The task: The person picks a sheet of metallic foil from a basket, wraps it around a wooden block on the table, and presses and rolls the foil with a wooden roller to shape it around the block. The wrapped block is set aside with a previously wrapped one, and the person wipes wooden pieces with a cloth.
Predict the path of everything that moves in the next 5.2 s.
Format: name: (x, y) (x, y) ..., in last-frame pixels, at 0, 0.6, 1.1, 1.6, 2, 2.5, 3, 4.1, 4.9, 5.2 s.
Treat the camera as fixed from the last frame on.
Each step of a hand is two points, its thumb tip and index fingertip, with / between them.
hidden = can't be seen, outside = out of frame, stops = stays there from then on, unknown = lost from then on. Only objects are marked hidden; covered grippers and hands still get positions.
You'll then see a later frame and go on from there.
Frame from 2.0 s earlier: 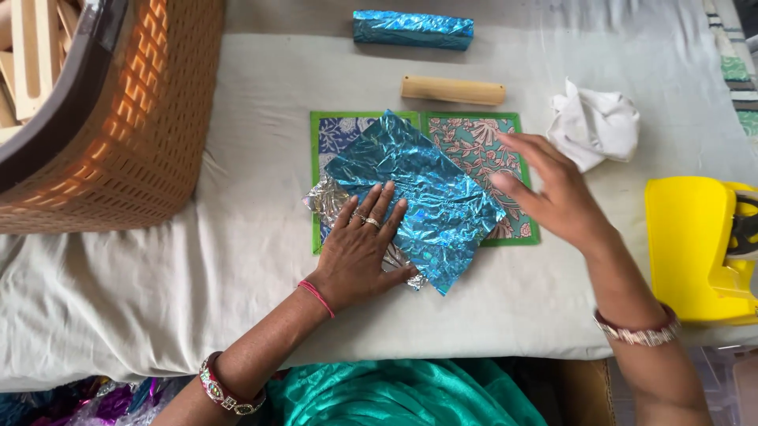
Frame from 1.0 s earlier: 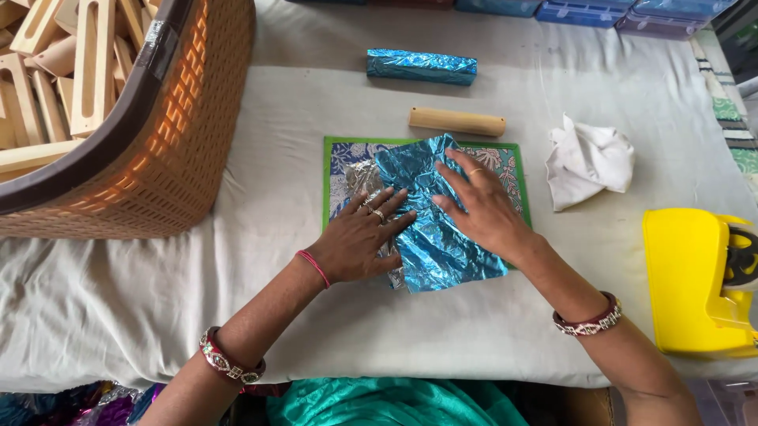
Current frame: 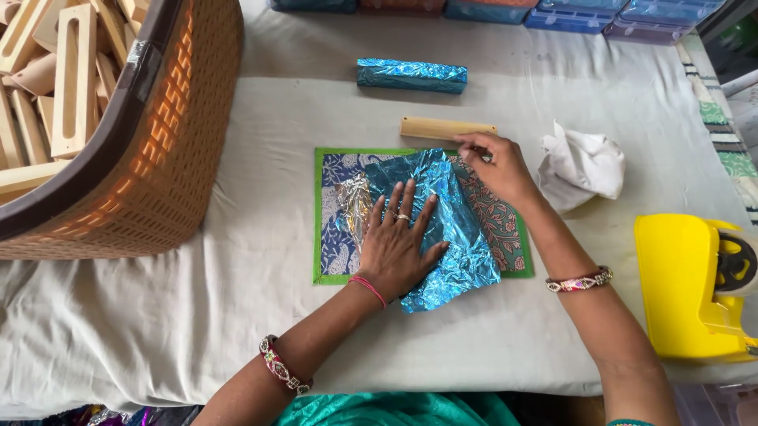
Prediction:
blue and silver foil sheet: (436, 227) (436, 224) (436, 227) (440, 229) (438, 227) (436, 226) (436, 222) (439, 230) (433, 215) (432, 212)
left hand: (445, 242)/(431, 192) (446, 243)/(431, 195) (446, 243)/(427, 194) (447, 244)/(429, 195) (444, 242)/(430, 195) (445, 241)/(432, 194) (445, 240)/(431, 194) (441, 245)/(432, 197) (434, 226)/(431, 194) (431, 220)/(428, 191)
right hand: (464, 150)/(458, 133) (450, 133)/(444, 127) (433, 196)/(429, 156) (460, 189)/(464, 162) (494, 256)/(490, 213) (521, 264)/(505, 244) (494, 268)/(492, 258) (447, 305)/(455, 301) (420, 278)/(422, 255) (420, 283)/(425, 249)

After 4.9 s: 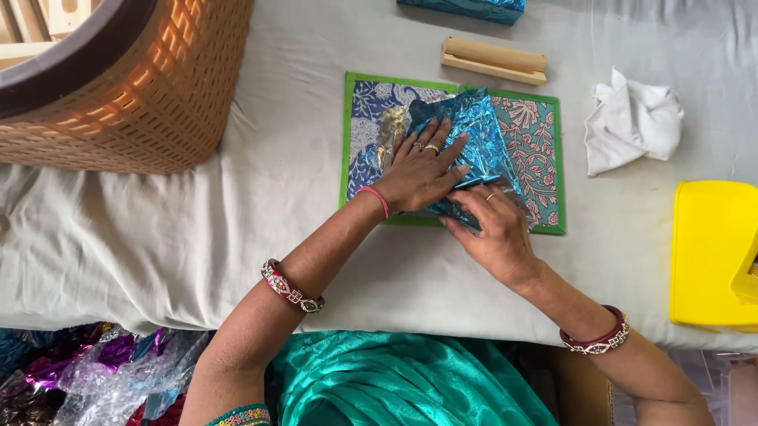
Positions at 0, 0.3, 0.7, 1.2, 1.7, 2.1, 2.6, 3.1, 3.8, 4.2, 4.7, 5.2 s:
blue and silver foil sheet: (467, 156) (466, 153) (467, 151) (465, 162) (469, 166) (469, 169) (457, 172) (459, 179) (461, 179) (470, 174) (480, 194) (463, 193)
left hand: (464, 169)/(463, 135) (463, 162)/(461, 132) (463, 163)/(461, 133) (463, 166)/(461, 134) (466, 177)/(463, 138) (471, 189)/(463, 137) (453, 151)/(457, 143) (443, 229)/(460, 152) (460, 203)/(458, 150) (453, 173)/(468, 159) (391, 117)/(417, 106) (431, 153)/(427, 138)
right hand: (445, 220)/(453, 196) (445, 226)/(454, 191) (445, 219)/(451, 199) (436, 246)/(430, 240) (424, 252)/(413, 242) (485, 220)/(495, 191) (506, 230)/(493, 223) (504, 249)/(479, 232) (523, 244)/(503, 219) (535, 196)/(532, 184) (510, 116)/(508, 110) (487, 117)/(490, 119)

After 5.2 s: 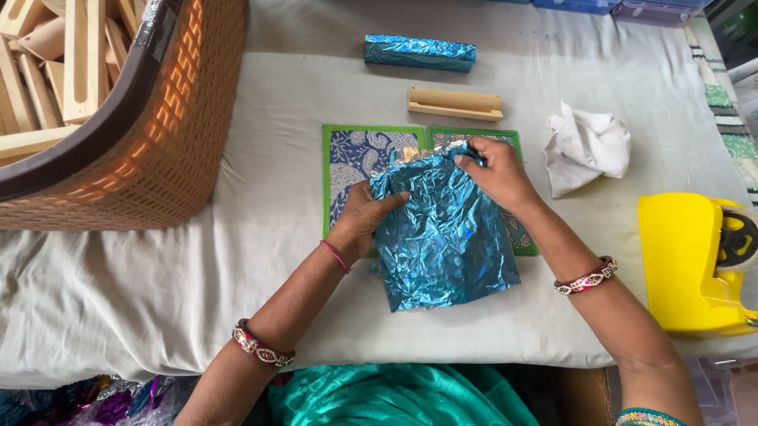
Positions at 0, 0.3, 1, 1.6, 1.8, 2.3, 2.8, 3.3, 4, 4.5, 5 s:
blue and silver foil sheet: (443, 230) (442, 223) (449, 237) (430, 248) (429, 240) (440, 213) (476, 158) (433, 176) (451, 226) (407, 247) (414, 235)
left hand: (408, 196)/(405, 183) (406, 194)/(403, 181) (390, 175)/(396, 183) (383, 178)/(395, 190) (382, 179)/(388, 192) (380, 184)/(399, 191) (429, 202)/(426, 216) (416, 196)/(408, 230) (326, 202)/(334, 208) (279, 261)/(263, 231) (347, 230)/(341, 190)
right hand: (457, 159)/(460, 160) (463, 180)/(458, 158) (474, 193)/(468, 161) (409, 247)/(416, 203) (396, 262)/(422, 195) (443, 209)/(446, 205) (506, 187)/(500, 189) (478, 205)/(477, 211) (572, 169)/(577, 152) (470, 188)/(462, 167) (462, 166)/(469, 153)

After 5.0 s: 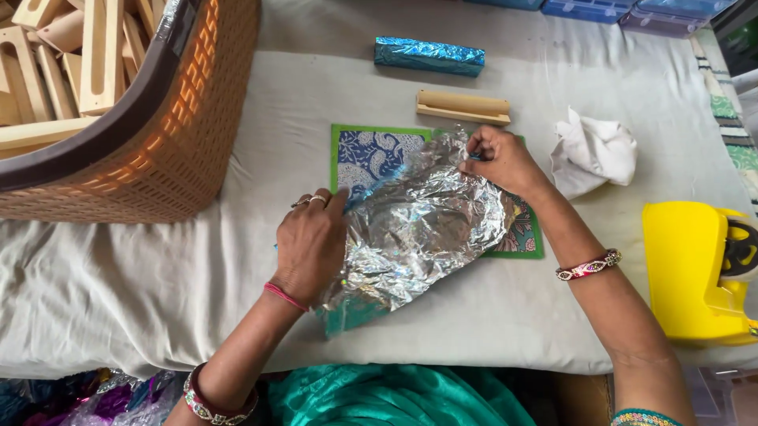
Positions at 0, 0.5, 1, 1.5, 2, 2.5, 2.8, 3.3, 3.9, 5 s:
blue and silver foil sheet: (412, 234) (407, 239) (410, 232) (402, 232) (400, 227) (391, 231) (398, 225) (399, 225) (397, 227) (413, 226)
left hand: (346, 228)/(341, 187) (329, 223)/(338, 202) (306, 212)/(312, 192) (300, 223)/(310, 198) (294, 228)/(315, 196) (294, 229)/(313, 197) (294, 228)/(315, 197) (288, 230)/(314, 197) (267, 232)/(283, 207) (425, 200)/(428, 160)
right hand: (461, 168)/(468, 155) (456, 171)/(452, 137) (480, 156)/(475, 145) (483, 157)/(467, 150) (454, 160)/(472, 161) (418, 188)/(406, 150) (369, 213)/(372, 169) (420, 194)/(422, 147) (429, 186)/(432, 143) (519, 185)/(535, 150)

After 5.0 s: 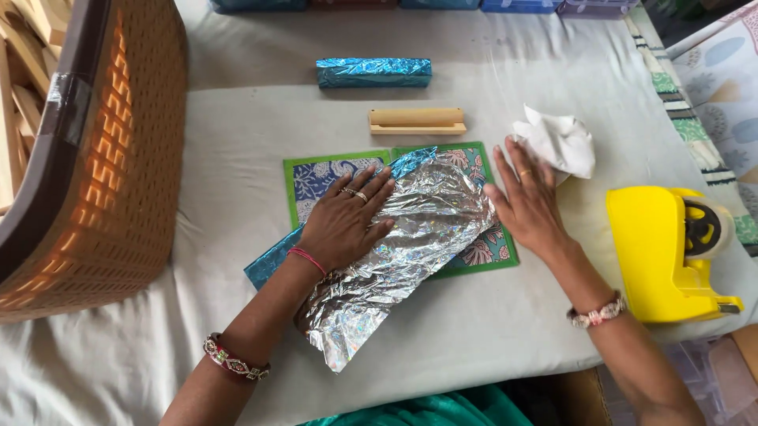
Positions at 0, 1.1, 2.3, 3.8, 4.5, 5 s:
blue and silver foil sheet: (385, 251) (380, 247) (376, 255) (390, 275) (384, 281) (380, 276)
bare slotted wooden block: (417, 121) (413, 116) (440, 148) (437, 184) stops
left hand: (393, 223)/(391, 179) (392, 220)/(388, 178) (392, 220)/(388, 179) (393, 234)/(377, 193) (382, 201)/(372, 177) (394, 156)/(386, 144)
right hand: (487, 191)/(497, 152) (419, 125)/(415, 100) (439, 169)/(451, 139) (449, 211)/(449, 174) (445, 207)/(458, 185) (448, 204)/(455, 180)

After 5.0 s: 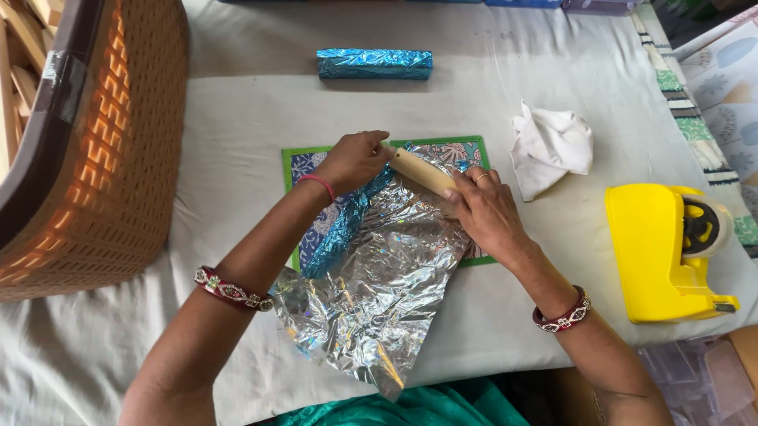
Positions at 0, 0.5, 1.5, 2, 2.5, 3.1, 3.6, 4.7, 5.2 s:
blue and silver foil sheet: (377, 266) (379, 265) (378, 252) (390, 256) (386, 259) (384, 261) (387, 254) stops
bare slotted wooden block: (431, 174) (434, 179) (382, 154) (397, 164) (396, 158) (386, 163) (389, 161) (399, 167) (400, 166)
left hand: (393, 148)/(386, 137) (407, 168)/(396, 155) (357, 160)/(347, 144) (397, 235)/(401, 195) (400, 247)/(397, 203) (400, 249)/(395, 206) (370, 195)/(364, 164) (360, 168)/(360, 150) (362, 167)/(360, 150)
right hand: (446, 197)/(454, 174) (445, 193)/(459, 163) (400, 173)/(393, 140) (419, 182)/(400, 144) (405, 173)/(402, 141) (393, 179)/(387, 149) (403, 179)/(390, 150) (438, 189)/(433, 158) (438, 160)/(439, 128)

